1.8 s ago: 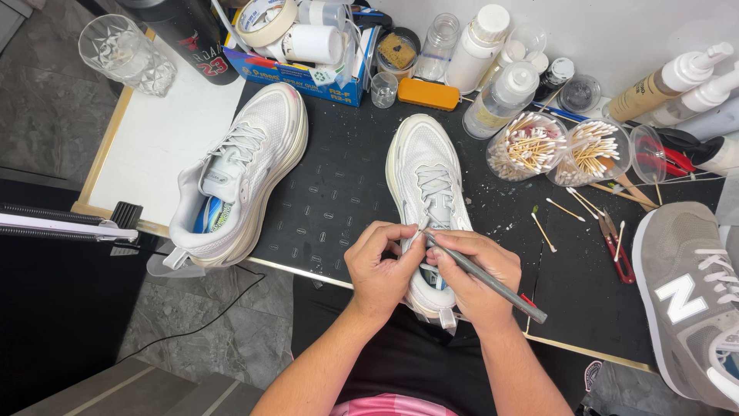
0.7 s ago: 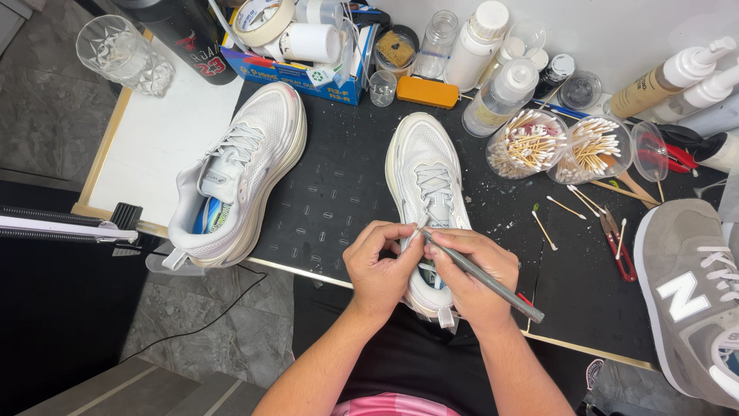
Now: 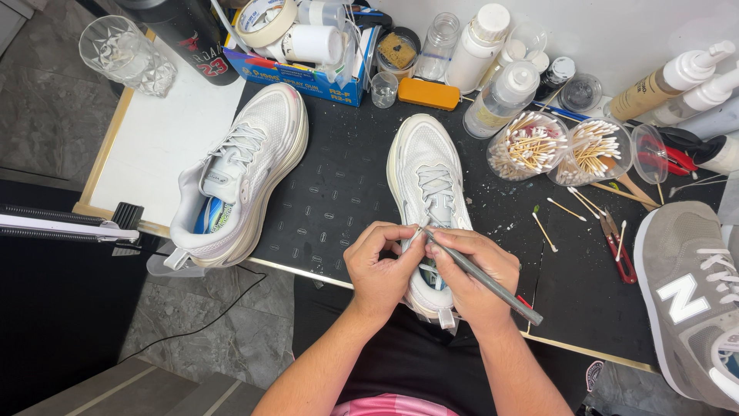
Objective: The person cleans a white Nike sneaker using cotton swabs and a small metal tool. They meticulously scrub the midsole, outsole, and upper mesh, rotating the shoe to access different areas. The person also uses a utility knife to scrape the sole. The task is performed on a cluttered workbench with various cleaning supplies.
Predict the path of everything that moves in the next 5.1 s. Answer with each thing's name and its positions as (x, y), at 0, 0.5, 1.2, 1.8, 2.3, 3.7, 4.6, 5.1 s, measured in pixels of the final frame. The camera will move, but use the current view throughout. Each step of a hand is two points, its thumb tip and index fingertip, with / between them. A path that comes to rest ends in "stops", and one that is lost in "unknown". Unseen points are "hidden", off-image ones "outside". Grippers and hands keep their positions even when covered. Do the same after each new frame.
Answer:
gray and red utility knife: (483, 276) (482, 279) (483, 278) (481, 278) (481, 279) (487, 281) (499, 254) (499, 254)
right hand: (435, 248)/(436, 234) (436, 248)/(438, 236) (436, 247)/(438, 235) (435, 251)/(436, 237) (434, 252)/(434, 240) (442, 251)/(444, 239) (577, 176)/(585, 157) (563, 156)/(565, 149)

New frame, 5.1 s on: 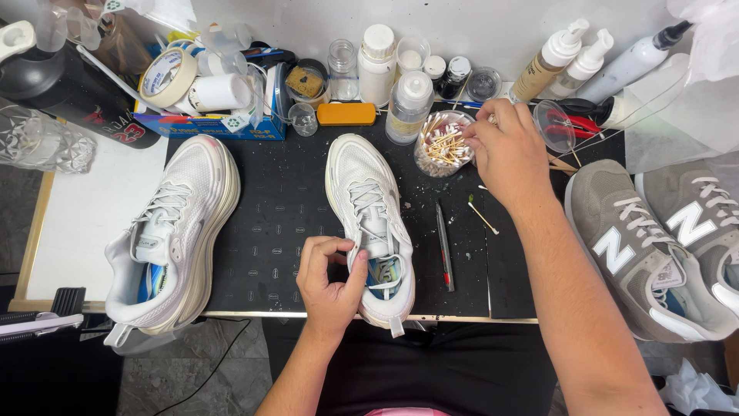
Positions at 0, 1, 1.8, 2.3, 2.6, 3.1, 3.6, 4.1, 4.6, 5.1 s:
cotton swab: (483, 217) (480, 217) (468, 92) (444, 80) (442, 80) (436, 85) (408, 167) (378, 254) stops
left hand: (364, 251)/(349, 244) (382, 151)/(373, 135) (415, 89)/(411, 66) (416, 95)/(411, 70) (418, 94)/(413, 67) (336, 151)/(323, 143) (344, 264)/(320, 281) (356, 256)/(330, 286) (357, 259)/(332, 289) (358, 258)/(334, 291)
right hand: (470, 145)/(469, 138) (492, 232)/(494, 230) (484, 106)/(487, 96) (460, 88)/(462, 85) (456, 85)/(458, 83) (449, 89)/(450, 87) (434, 131)/(439, 139) (380, 256)/(391, 257) (376, 260)/(388, 263) (377, 258)/(392, 263)

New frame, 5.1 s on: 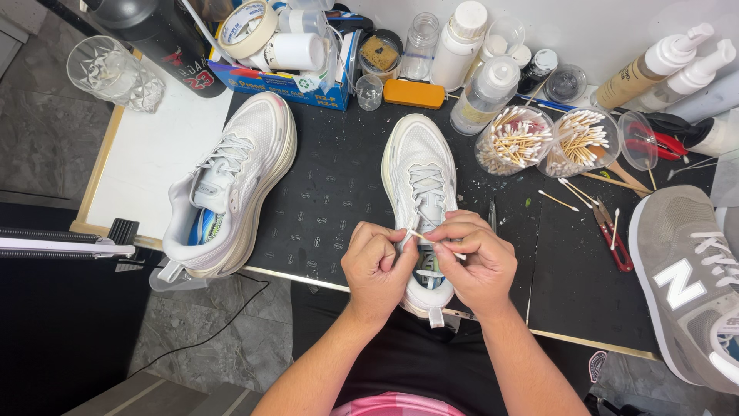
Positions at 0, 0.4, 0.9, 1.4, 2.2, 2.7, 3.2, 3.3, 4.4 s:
white Nike sneaker: (420, 210) (421, 212) (421, 212) (420, 212) (425, 210) (421, 213) (427, 210) (417, 219) (130, 273)
white Nike sneaker: (231, 185) (231, 185) (231, 185) (231, 185) (231, 185) (231, 185) (231, 185) (231, 185) (264, 194)
left hand: (413, 240)/(385, 267) (413, 240)/(386, 267) (412, 241)/(387, 268) (412, 240)/(387, 267) (432, 267)/(402, 211) (406, 248)/(407, 177) (411, 244)/(394, 175) (389, 250)/(375, 180) (103, 334)/(44, 290)
right hand: (435, 243)/(451, 251) (437, 241)/(452, 250) (436, 240)/(448, 251) (436, 241)/(450, 253) (545, 155)/(559, 160) (520, 123)/(543, 117) (520, 139)/(523, 134) (498, 170)/(500, 167) (296, 213)/(297, 203)

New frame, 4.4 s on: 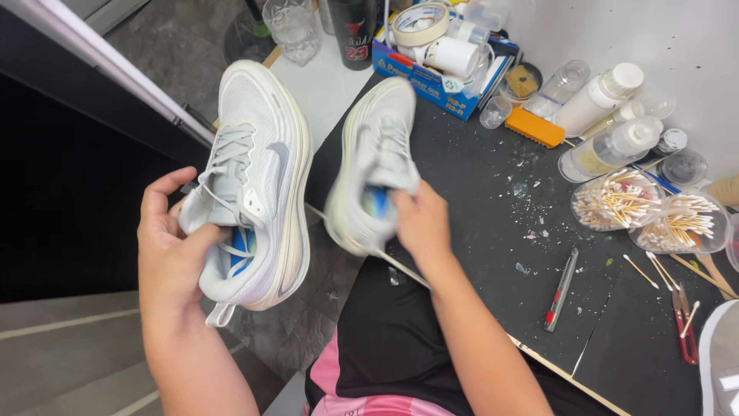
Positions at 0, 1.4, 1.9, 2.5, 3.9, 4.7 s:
white Nike sneaker: (254, 187) (364, 170) stops
white Nike sneaker: (374, 164) (614, 291) (632, 302) (631, 305) (621, 262) (551, 265)
left hand: (224, 229)/(193, 172) (558, 290)/(554, 247) (564, 302)/(564, 262) (567, 293)/(560, 267) (513, 307)/(526, 187) (534, 262)/(487, 197)
right hand: (399, 192)/(399, 184) (606, 324)/(603, 298) (618, 313)/(592, 288) (620, 316)/(590, 290) (593, 271)/(588, 270) (678, 301)/(699, 293)

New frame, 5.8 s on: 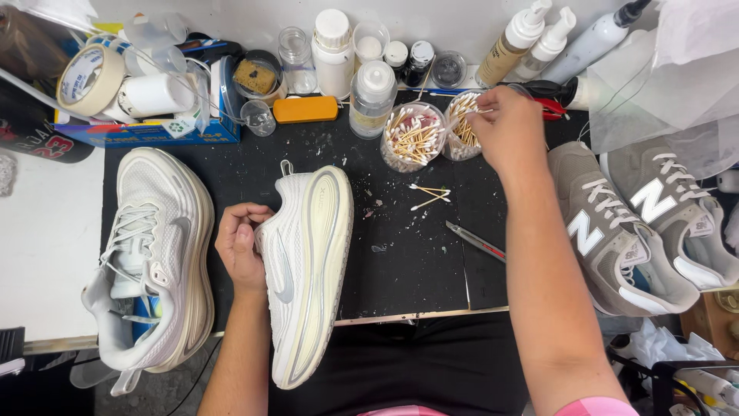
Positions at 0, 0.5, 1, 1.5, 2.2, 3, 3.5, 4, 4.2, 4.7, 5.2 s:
small bunch of cotton swabs: hidden (469, 110) (471, 100) (520, 96) (467, 172) (434, 187) stops
cotton swab: hidden hidden hidden hidden hidden (426, 216) (470, 189) (470, 190) (503, 177) (501, 169) (508, 167)
clear tub of cotton swabs: (413, 136) (413, 136) (413, 136) (413, 136) (413, 136) (413, 136) (413, 136) (413, 136) (413, 136) (417, 121) (414, 119)
clear tub of cotton swabs: (461, 124) (461, 124) (461, 124) (461, 124) (461, 124) (461, 124) (461, 124) (461, 124) (461, 124) (482, 126) (482, 131)
left hand: (244, 227)/(261, 210) (248, 227)/(263, 213) (250, 226)/(263, 213) (247, 225)/(260, 214) (250, 225)/(262, 214) (250, 225)/(260, 217) (254, 225)/(262, 216) (252, 217)/(255, 204) (311, 192)/(309, 179) (408, 197)/(406, 148) (366, 112)/(350, 94)
right hand: (471, 116)/(481, 103) (449, 116)/(460, 107) (465, 103)/(473, 83) (506, 96)/(513, 80) (491, 168)/(502, 158) (427, 218)/(426, 212) (458, 187)/(462, 183) (470, 183)/(476, 191) (465, 181)/(498, 180) (477, 155)/(500, 169) (485, 160)/(511, 176)

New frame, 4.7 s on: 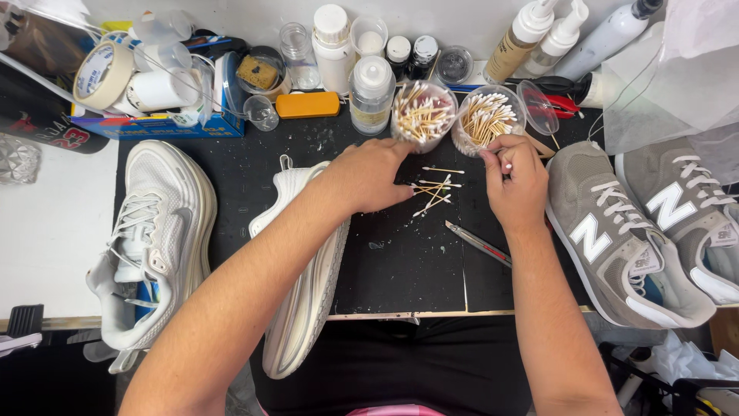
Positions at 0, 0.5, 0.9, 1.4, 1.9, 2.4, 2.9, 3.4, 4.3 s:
gray and red utility knife: (478, 244) (478, 244) (461, 234) (506, 239) stops
cotton swab: (508, 166) (513, 164) (468, 251) (449, 227) (397, 217) (395, 211) (397, 205) (394, 205) (410, 88)
left hand: (409, 193)/(410, 143) (365, 105)/(350, 87) (371, 76)/(364, 50) (374, 77)/(367, 50) (377, 75)/(367, 49) (375, 82)/(370, 57) (372, 81)/(366, 58) (274, 108)/(270, 99) (238, 194)/(250, 186)
right hand: (483, 152)/(507, 167) (490, 157)/(516, 174) (453, 250)/(469, 256) (437, 227)/(446, 231) (394, 216)/(384, 216) (392, 214)/(381, 206) (398, 210)/(400, 208) (396, 211)/(396, 207) (406, 93)/(412, 88)

